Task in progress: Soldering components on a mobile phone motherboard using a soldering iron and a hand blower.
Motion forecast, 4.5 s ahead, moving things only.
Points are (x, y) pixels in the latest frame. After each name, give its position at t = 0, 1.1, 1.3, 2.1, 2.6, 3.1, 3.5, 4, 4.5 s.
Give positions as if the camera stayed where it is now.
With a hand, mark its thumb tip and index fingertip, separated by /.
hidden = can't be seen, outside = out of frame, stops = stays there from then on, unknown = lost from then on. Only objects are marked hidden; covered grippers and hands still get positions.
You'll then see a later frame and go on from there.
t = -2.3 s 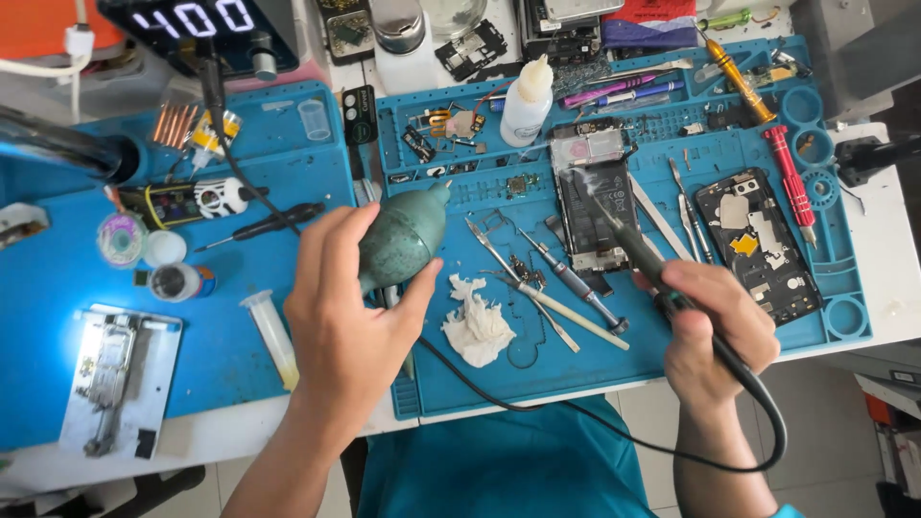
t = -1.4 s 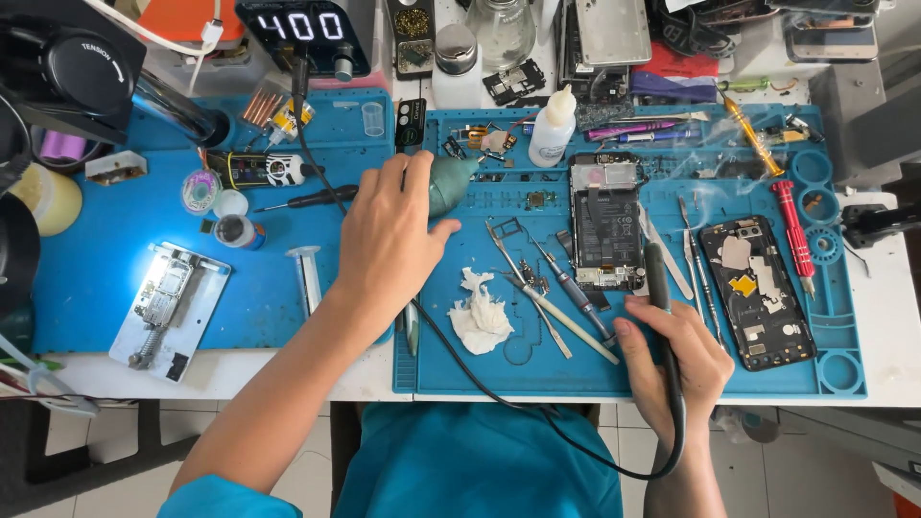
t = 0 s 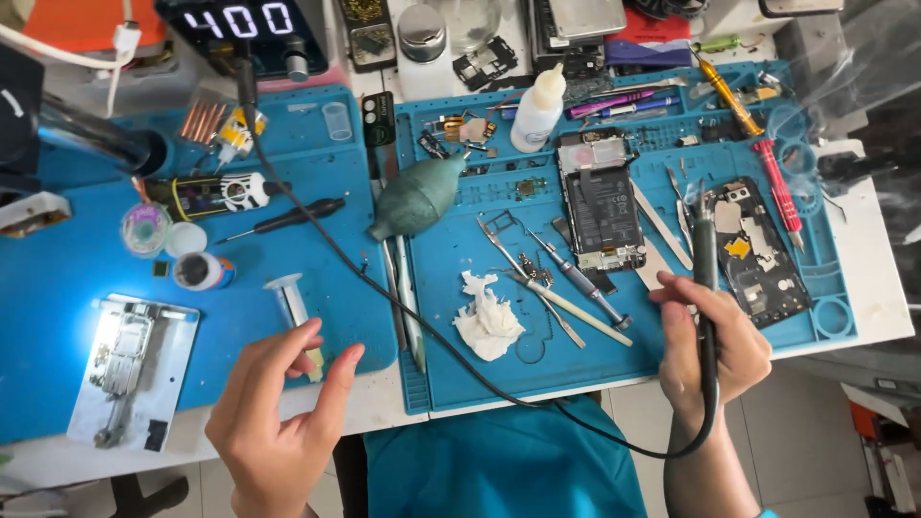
corded soldering iron: (705, 262) (671, 283) (668, 288) (677, 267) (624, 242) (652, 221) (671, 260) (639, 280) (703, 280)
small pink-labelled desoldering wick spool: (145, 229) (145, 229) (145, 229) (103, 251) (493, 362) (528, 345) (530, 378) (467, 384) (470, 352)
cream-handled scalpel: (573, 308) (573, 308) (573, 308) (573, 308) (573, 308) (573, 308) (573, 308) (558, 297) (606, 338)
left hand: (354, 351)/(312, 325) (321, 350)/(301, 336) (386, 389)/(370, 377) (129, 253)/(109, 224) (511, 373)/(524, 330) (576, 352)/(579, 327) (571, 366)/(576, 355) (515, 361)/(519, 340) (514, 330)/(519, 308)
right hand: (674, 299)/(675, 285) (632, 317)/(644, 303) (630, 319)/(640, 304) (638, 305)/(648, 292) (580, 358)/(618, 332) (586, 317)/(651, 312) (604, 339)/(661, 349) (577, 334)/(616, 356) (606, 346)/(659, 371)

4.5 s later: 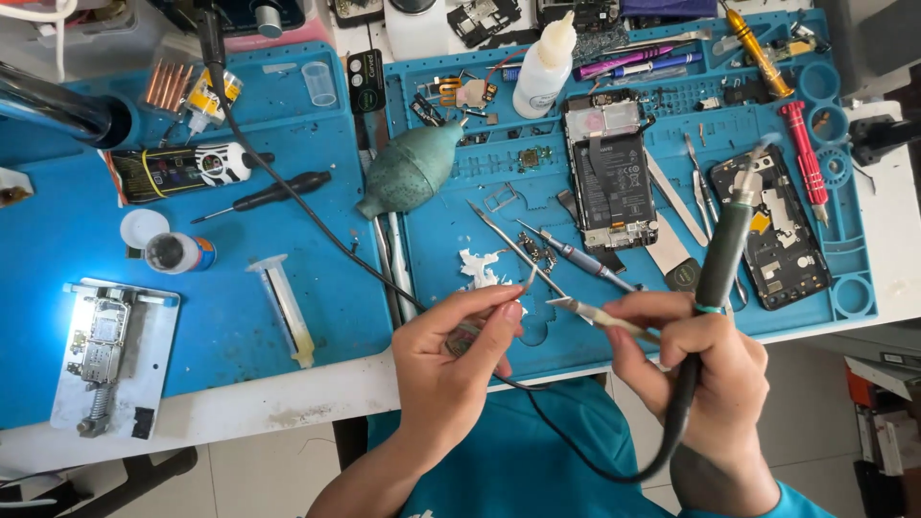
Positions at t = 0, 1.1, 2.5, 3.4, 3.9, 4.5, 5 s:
corded soldering iron: (722, 262) (648, 267) (633, 307) (687, 294) (790, 256) (825, 229) (730, 222)
small pink-labelled desoldering wick spool: (466, 337) (495, 342) (495, 331) (511, 335) (493, 328) (536, 303) (543, 311)
cream-handled scalpel: (612, 321) (597, 336) hidden (584, 307) (683, 269) (736, 232) (735, 254)
left hand: (513, 315)/(520, 290) (560, 327)/(557, 312) (554, 319)/(547, 304) (550, 306)/(559, 325) (553, 317)/(556, 325) (570, 284)/(571, 279) (611, 311)/(606, 293)
right hand: (613, 331)/(669, 359) (624, 367)/(654, 379) (615, 348)/(599, 379) (595, 333)/(631, 377) (688, 283)/(716, 326) (708, 250)/(745, 292) (655, 282)/(714, 311)

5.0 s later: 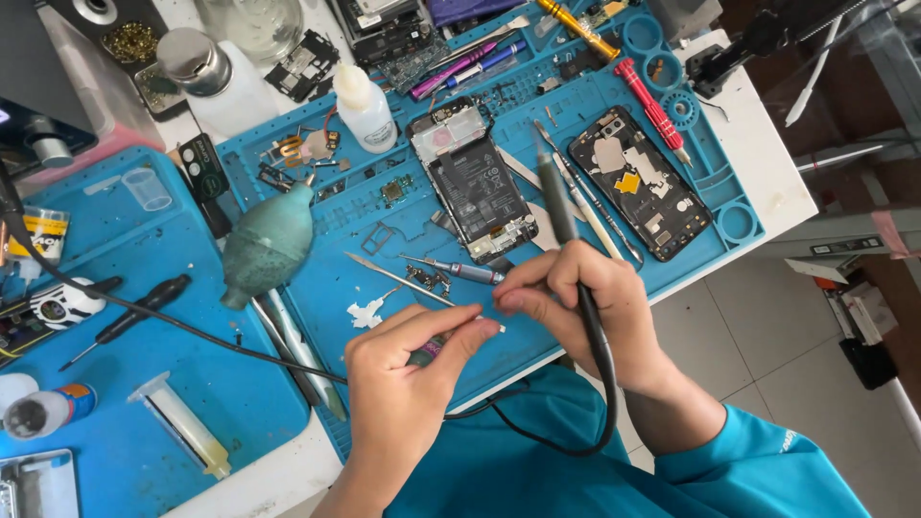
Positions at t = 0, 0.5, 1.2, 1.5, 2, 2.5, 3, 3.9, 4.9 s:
corded soldering iron: (560, 213) (654, 164) (492, 218) (500, 220) (526, 232) (525, 242) (496, 187) (461, 205) (457, 203)
small pink-labelled desoldering wick spool: (429, 347) (414, 373) (408, 393) (405, 386) (402, 376) (405, 367) (377, 296) hidden (376, 212)
left hand: (491, 327)/(484, 309) (466, 336)/(478, 324) (456, 353)/(467, 340) (451, 352)/(456, 333) (439, 354)/(455, 317) (439, 351)/(449, 306) (404, 275)/(412, 277) (380, 197)/(379, 227) (387, 207)/(378, 205)
right hand: (514, 290)/(572, 303) (548, 230)/(610, 260) (476, 344)/(543, 324) (463, 343)/(532, 329) (457, 339)/(520, 344) (464, 327)/(513, 349) (453, 284)/(495, 286) (493, 228)/(484, 212) (484, 225)/(476, 211)

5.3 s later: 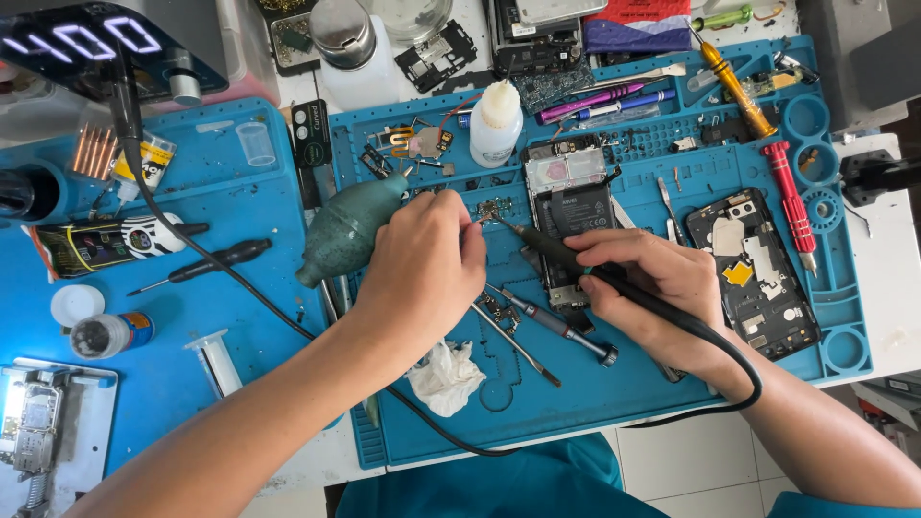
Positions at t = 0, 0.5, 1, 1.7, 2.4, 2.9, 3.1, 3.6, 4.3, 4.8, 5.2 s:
left hand: (475, 229)/(458, 240) (477, 229)/(462, 249) (473, 223)/(462, 247) (469, 216)/(469, 236) (470, 217)/(470, 233) (469, 215)/(470, 234) (469, 213)/(470, 233) (467, 217)/(468, 235) (467, 216)/(468, 234) (463, 219)/(464, 235) (458, 220)/(458, 237)

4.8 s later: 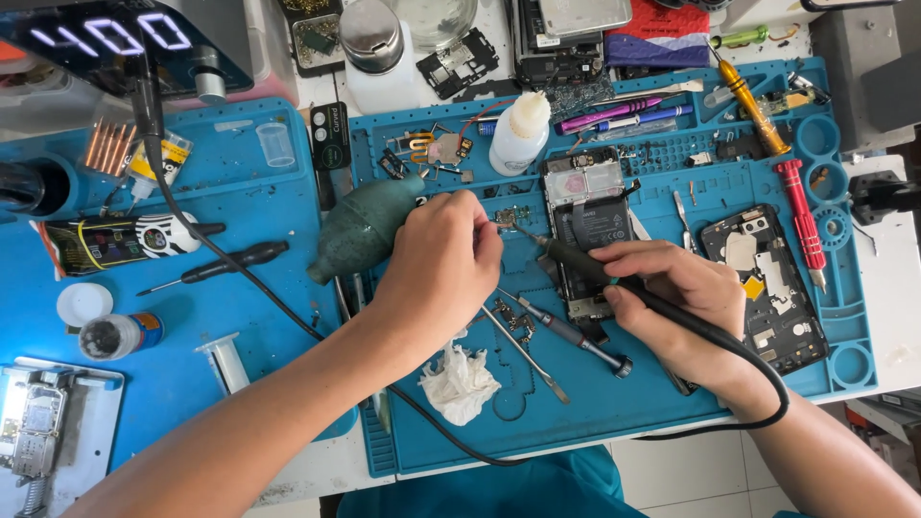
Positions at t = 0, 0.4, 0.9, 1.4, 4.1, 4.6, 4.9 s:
right hand: (607, 287)/(606, 273) (603, 287)/(600, 274) (600, 289)/(598, 275) (599, 287)/(596, 271) (657, 311)/(657, 284) (666, 315)/(658, 288) (674, 313)/(658, 285)

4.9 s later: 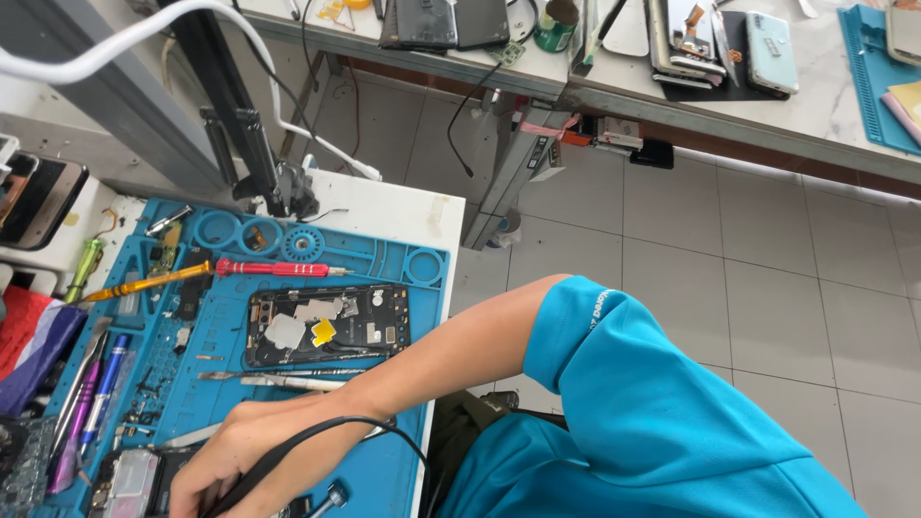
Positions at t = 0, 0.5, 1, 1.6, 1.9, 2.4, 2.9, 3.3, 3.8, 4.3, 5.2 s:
opened phone with black battery: (153, 482) (139, 475) outside outside stops
right hand: outside outside/(158, 513) outside outside outside outside outside outside outside outside outside

